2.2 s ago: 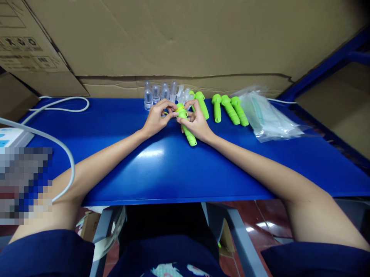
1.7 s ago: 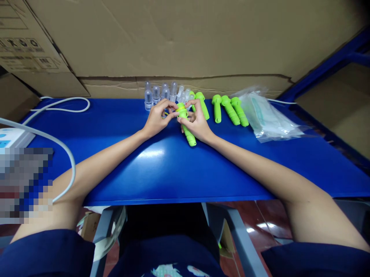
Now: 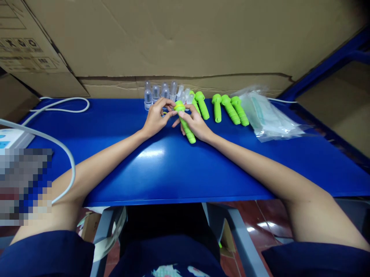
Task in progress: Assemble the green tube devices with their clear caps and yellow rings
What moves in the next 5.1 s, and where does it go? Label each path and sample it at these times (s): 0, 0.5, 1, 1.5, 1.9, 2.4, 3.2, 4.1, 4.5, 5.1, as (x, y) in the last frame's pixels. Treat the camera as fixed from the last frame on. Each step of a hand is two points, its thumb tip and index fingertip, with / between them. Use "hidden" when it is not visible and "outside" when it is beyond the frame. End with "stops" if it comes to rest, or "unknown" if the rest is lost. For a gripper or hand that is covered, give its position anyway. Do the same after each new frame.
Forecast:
left hand: (179, 111)/(174, 107) (174, 115)/(176, 116) (178, 110)/(174, 106) (178, 111)/(175, 108) (177, 112)/(175, 109) (178, 112)/(173, 110) (177, 112)/(175, 110) stops
right hand: (176, 112)/(181, 110) (173, 116)/(181, 110) (176, 116)/(180, 106) (173, 119)/(180, 109) (174, 121)/(182, 112) (175, 121)/(180, 110) (175, 120)/(183, 110) (174, 119)/(183, 109) (176, 116)/(181, 107) (172, 125)/(179, 100)

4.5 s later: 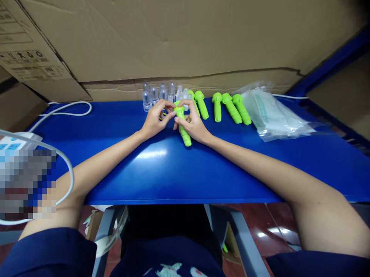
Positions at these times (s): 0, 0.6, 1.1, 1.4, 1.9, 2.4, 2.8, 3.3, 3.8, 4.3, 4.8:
green tube device: (183, 125) (178, 125) (178, 125) (180, 125) (180, 122) (181, 124) (182, 115) (195, 91) (211, 100) (209, 105) (209, 105)
yellow ring: (179, 109) (179, 108) (177, 109) (178, 109) (176, 105) (176, 107) (183, 100) (203, 77) (211, 90) hidden hidden
left hand: (178, 113)/(175, 108) (175, 111)/(174, 108) (176, 110)/(173, 109) (176, 113)/(177, 108) (174, 109)/(171, 105) (175, 110)/(173, 109) (176, 115)/(181, 104) (170, 112)/(175, 105) (161, 112)/(163, 107) (165, 120)/(170, 116) (167, 111)/(170, 111)
right hand: (172, 117)/(179, 108) (169, 125)/(177, 101) (170, 123)/(172, 100) (171, 123)/(172, 101) (174, 112)/(174, 108) (176, 109)/(172, 112) (180, 106)/(180, 98) (189, 100)/(205, 77) (206, 102)/(206, 95) (214, 96)/(211, 91) (225, 103)/(232, 95)

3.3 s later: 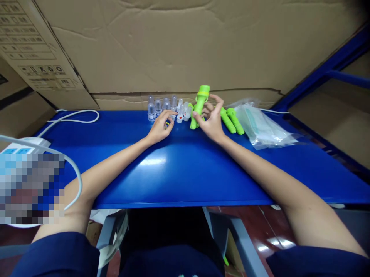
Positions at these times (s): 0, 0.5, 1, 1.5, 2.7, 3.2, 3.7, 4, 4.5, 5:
green tube device: (199, 107) (210, 113) (208, 117) stops
green tube device: (228, 121) (228, 121) (227, 119) (226, 118) (188, 141) (190, 139) (189, 140) (193, 135) (190, 136) (186, 134)
yellow ring: (203, 94) (208, 104) hidden hidden hidden hidden hidden hidden hidden hidden
yellow ring: hidden hidden (166, 127) hidden (166, 123) (171, 121) (172, 123) (179, 117) stops
left hand: (173, 122)/(178, 116) (165, 122)/(167, 117) (168, 129)/(172, 126) (169, 121)/(173, 121) (170, 113)/(167, 112) (174, 115)/(170, 115) (174, 115)/(172, 114) (179, 119)/(179, 117) (180, 122)/(181, 116) (181, 123)/(181, 115)
right hand: (191, 112)/(204, 94) (204, 114)/(204, 108) (211, 109)/(208, 104) (220, 116)/(227, 109) (173, 135)/(173, 127) (175, 132)/(175, 123) (175, 132)/(171, 119) (177, 127)/(177, 113) stops

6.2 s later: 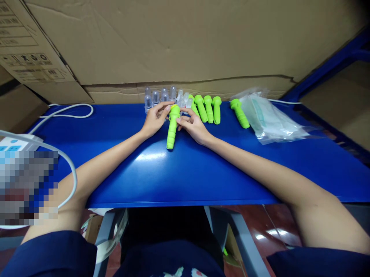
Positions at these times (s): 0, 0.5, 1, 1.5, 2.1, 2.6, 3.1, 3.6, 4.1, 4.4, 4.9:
green tube device: (172, 127) (175, 130) (176, 130) (181, 131) (185, 130) stops
left hand: (172, 107)/(175, 104) (171, 106)/(173, 108) (176, 111)/(175, 108) (177, 114)/(175, 111) (177, 114)/(175, 111) (178, 115)/(171, 115) (179, 114)/(173, 115) (177, 115)/(179, 111) (177, 115)/(179, 113) (176, 115)/(179, 108) (174, 115)/(178, 109)
right hand: (175, 119)/(177, 110) (175, 121)/(176, 111) (176, 120)/(174, 110) (175, 120)/(177, 111) (177, 118)/(177, 110) (176, 119)/(177, 112) (177, 119)/(180, 113) (181, 116)/(184, 111) (180, 116)/(181, 108) (181, 115)/(182, 109) (181, 117)/(182, 111)

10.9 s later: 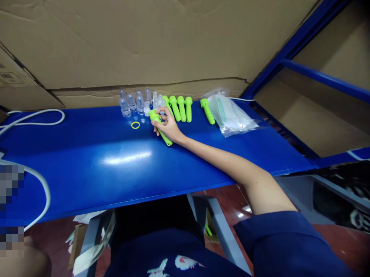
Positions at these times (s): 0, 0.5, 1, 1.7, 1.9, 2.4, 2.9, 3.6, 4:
green tube device: (161, 129) (161, 128) (161, 129) (161, 126) (160, 124) (161, 125) (162, 126) (164, 122) (200, 99)
yellow ring: (153, 115) (153, 115) (154, 115) (157, 110) (157, 108) (159, 110) (158, 111) (159, 107) (201, 88)
right hand: (149, 121)/(158, 114) (150, 122)/(158, 115) (150, 121)/(160, 114) (154, 115)/(161, 113) (156, 113)/(162, 111) (150, 118)/(155, 110) (150, 119)/(154, 110) (156, 115)/(162, 102) (194, 100)/(203, 87)

